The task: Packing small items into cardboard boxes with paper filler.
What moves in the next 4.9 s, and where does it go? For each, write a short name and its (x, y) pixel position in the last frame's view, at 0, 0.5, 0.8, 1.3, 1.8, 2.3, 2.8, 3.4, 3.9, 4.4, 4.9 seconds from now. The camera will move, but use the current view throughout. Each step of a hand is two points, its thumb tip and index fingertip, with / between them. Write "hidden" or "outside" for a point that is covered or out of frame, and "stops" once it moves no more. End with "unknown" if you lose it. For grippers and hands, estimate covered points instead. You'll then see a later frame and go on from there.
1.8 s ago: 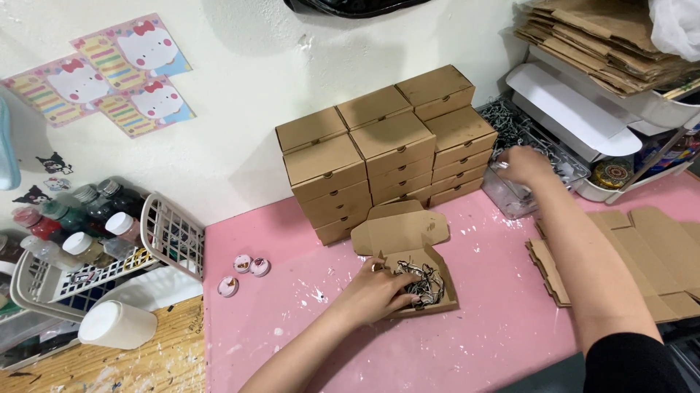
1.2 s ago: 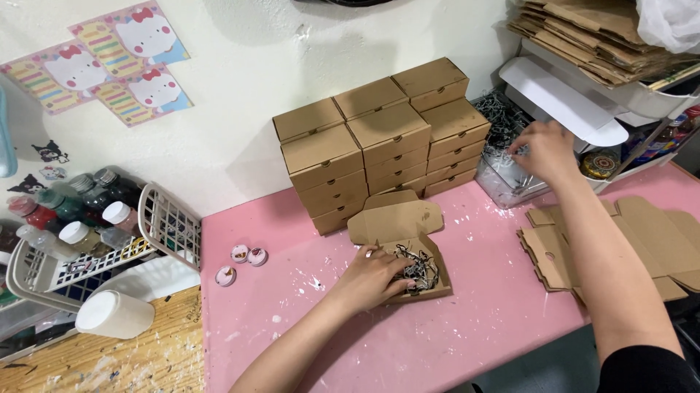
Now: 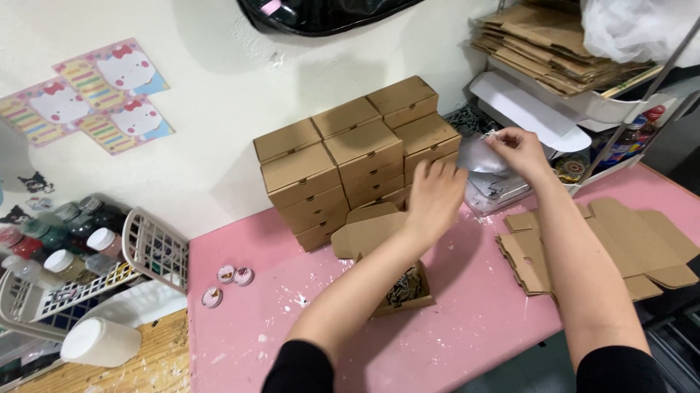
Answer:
small clear plastic bag: (481, 155) (502, 144) (484, 130) (380, 219) (340, 272) (342, 284) (313, 278) (315, 279) (321, 285) (322, 253) (238, 229)
left hand: (450, 190)/(455, 176) (470, 127)/(477, 126) (451, 142)/(449, 139) (350, 240)/(346, 230) (324, 266)/(321, 241) (321, 282)/(310, 262) (314, 261)/(295, 261) (310, 259)/(293, 260) (312, 260)/(304, 250) (308, 256)/(306, 251) (233, 235)/(226, 230)
right hand: (488, 142)/(490, 141) (502, 157)/(511, 135) (508, 150)/(525, 116) (400, 223)/(394, 201) (334, 271)/(328, 240) (335, 280)/(324, 247) (327, 259)/(314, 235) (328, 258)/(320, 242) (331, 263)/(328, 255) (330, 268)/(315, 229) (301, 307)/(297, 283)

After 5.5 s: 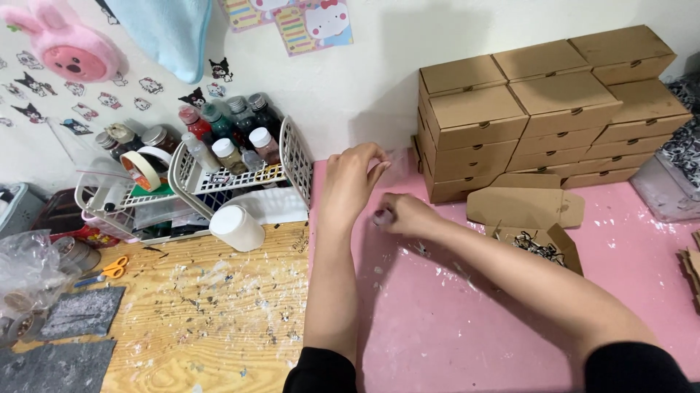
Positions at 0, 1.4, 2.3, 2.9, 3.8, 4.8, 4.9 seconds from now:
small brown cardboard box: (528, 231) (528, 231) (528, 231) (536, 247) (534, 252) (513, 244) (514, 244)
small clear plastic bag: (396, 166) (492, 244) (533, 260) (531, 260) (531, 260) hidden hidden
round pink pin badge: (383, 217) (490, 259) (554, 263) (538, 267) (538, 267) hidden hidden
left hand: (390, 164)/(381, 157) (490, 233)/(487, 224) (463, 277)/(470, 226) (499, 303)/(478, 230) (505, 281)/(469, 222) (495, 266)/(470, 218) (495, 267)/(470, 218)
right hand: (379, 225)/(382, 212) (508, 225)/(500, 203) (563, 261)/(548, 243) (549, 253)/(553, 224) (572, 250)/(580, 230) (553, 255)/(547, 231) (554, 252)/(544, 232)

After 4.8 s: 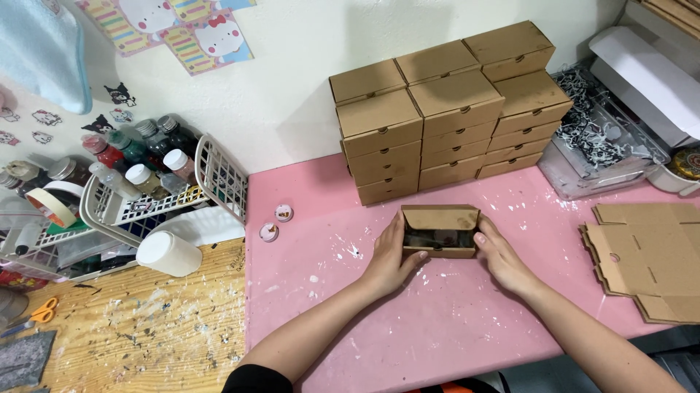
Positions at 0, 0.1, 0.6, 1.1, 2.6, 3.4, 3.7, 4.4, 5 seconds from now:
small brown cardboard box: (440, 231) (440, 231) (440, 232) (438, 232) (527, 76) stops
small brown cardboard box: (650, 255) (650, 255) (650, 255) (650, 255) (650, 255) outside (544, 199) (437, 254) (437, 268)
left hand: (426, 255)/(399, 211) (426, 255)/(399, 211) (416, 241)/(401, 213) (422, 249)/(406, 223) (405, 159)/(346, 132) (572, 279)/(576, 255) (509, 242)/(519, 226) (401, 302)/(400, 276) (415, 300)/(409, 268)
right hand: (477, 236)/(473, 213) (477, 233)/(471, 215) (460, 248)/(460, 217) (456, 256)/(455, 226) (586, 87)/(608, 77) (616, 212)/(615, 210) (512, 262)/(516, 254) (424, 346)/(414, 321) (460, 318)/(451, 242)

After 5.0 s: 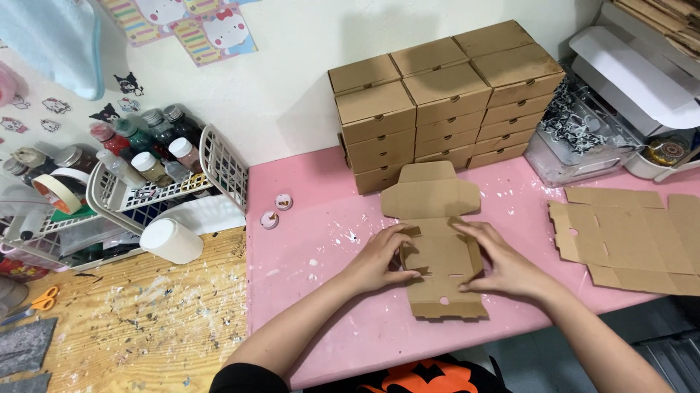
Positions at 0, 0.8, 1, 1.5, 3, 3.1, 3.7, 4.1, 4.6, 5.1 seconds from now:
small brown cardboard box: (437, 246) (430, 235) (433, 231) (429, 227) (443, 225) stops
clump of shredded paper filler: hidden hidden hidden hidden (567, 107) (572, 91) (604, 99) (634, 90) (581, 87) (494, 133)
left hand: (416, 280)/(410, 250) (414, 299)/(413, 231) (417, 270)/(408, 231) (419, 277)/(407, 264) (427, 280)/(427, 247) (428, 282)/(427, 242) (562, 166)/(574, 122) (602, 102)/(625, 75) (579, 89)/(575, 85) (488, 134)/(503, 127)
right hand: (460, 292)/(450, 223) (446, 253)/(441, 227) (472, 235)/(447, 222) (442, 279)/(448, 265) (564, 110)/(570, 101) (580, 91)/(586, 81) (637, 100)/(630, 77) (649, 99)/outside (581, 137)/(592, 124) (570, 115)/(578, 88)

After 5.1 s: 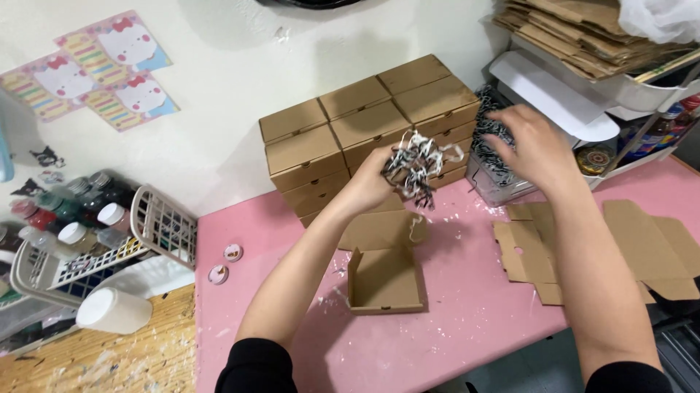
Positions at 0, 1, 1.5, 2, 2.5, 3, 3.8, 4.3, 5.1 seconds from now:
small brown cardboard box: (385, 265) (385, 265) (385, 265) (386, 254) (385, 253) (383, 252) (383, 250) (382, 251) (384, 257)
clump of shredded paper filler: (418, 166) (382, 264) (388, 280) (397, 276) (398, 273) (397, 272) (396, 269) (395, 270) (390, 278)
small clear plastic bag: hidden hidden hidden hidden hidden (500, 142) (497, 143) (487, 166) (454, 145)
left hand: (412, 168)/(425, 159) (366, 278)/(380, 252) (369, 280)/(370, 263) (389, 291)/(392, 288) (394, 290)/(397, 283) (396, 291)/(397, 284) (396, 290)/(396, 280) (394, 290)/(397, 280) (395, 268)/(394, 248)
right hand: (486, 141)/(490, 116) (401, 248)/(387, 235) (411, 278)/(404, 264) (433, 217)/(424, 207) (483, 144)/(487, 158) (509, 137)/(511, 124) (516, 132)/(520, 120) (486, 180)/(488, 154) (499, 143)/(499, 142)

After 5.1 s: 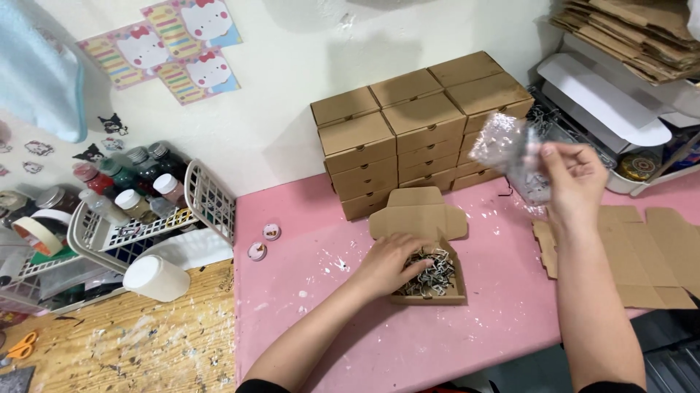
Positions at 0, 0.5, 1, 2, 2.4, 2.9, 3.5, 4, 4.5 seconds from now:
small clear plastic bag: (501, 144) (406, 215) (387, 208) (373, 209) (359, 214) (360, 253) (353, 247) (361, 257) (328, 220)
left hand: (431, 265)/(429, 244) (385, 210)/(386, 211) (372, 206)/(375, 203) (352, 206)/(353, 206) (345, 213)/(346, 209) (353, 228)/(340, 206) (353, 220)/(353, 204) (356, 225)/(355, 215) (311, 203)/(311, 204)
right hand: (550, 145)/(550, 143) (506, 167)/(514, 152) (572, 117)/(569, 115) (420, 237)/(417, 210) (372, 217)/(367, 168) (360, 227)/(348, 214) (371, 208)/(367, 204) (370, 228)/(370, 224) (361, 255)/(365, 249)

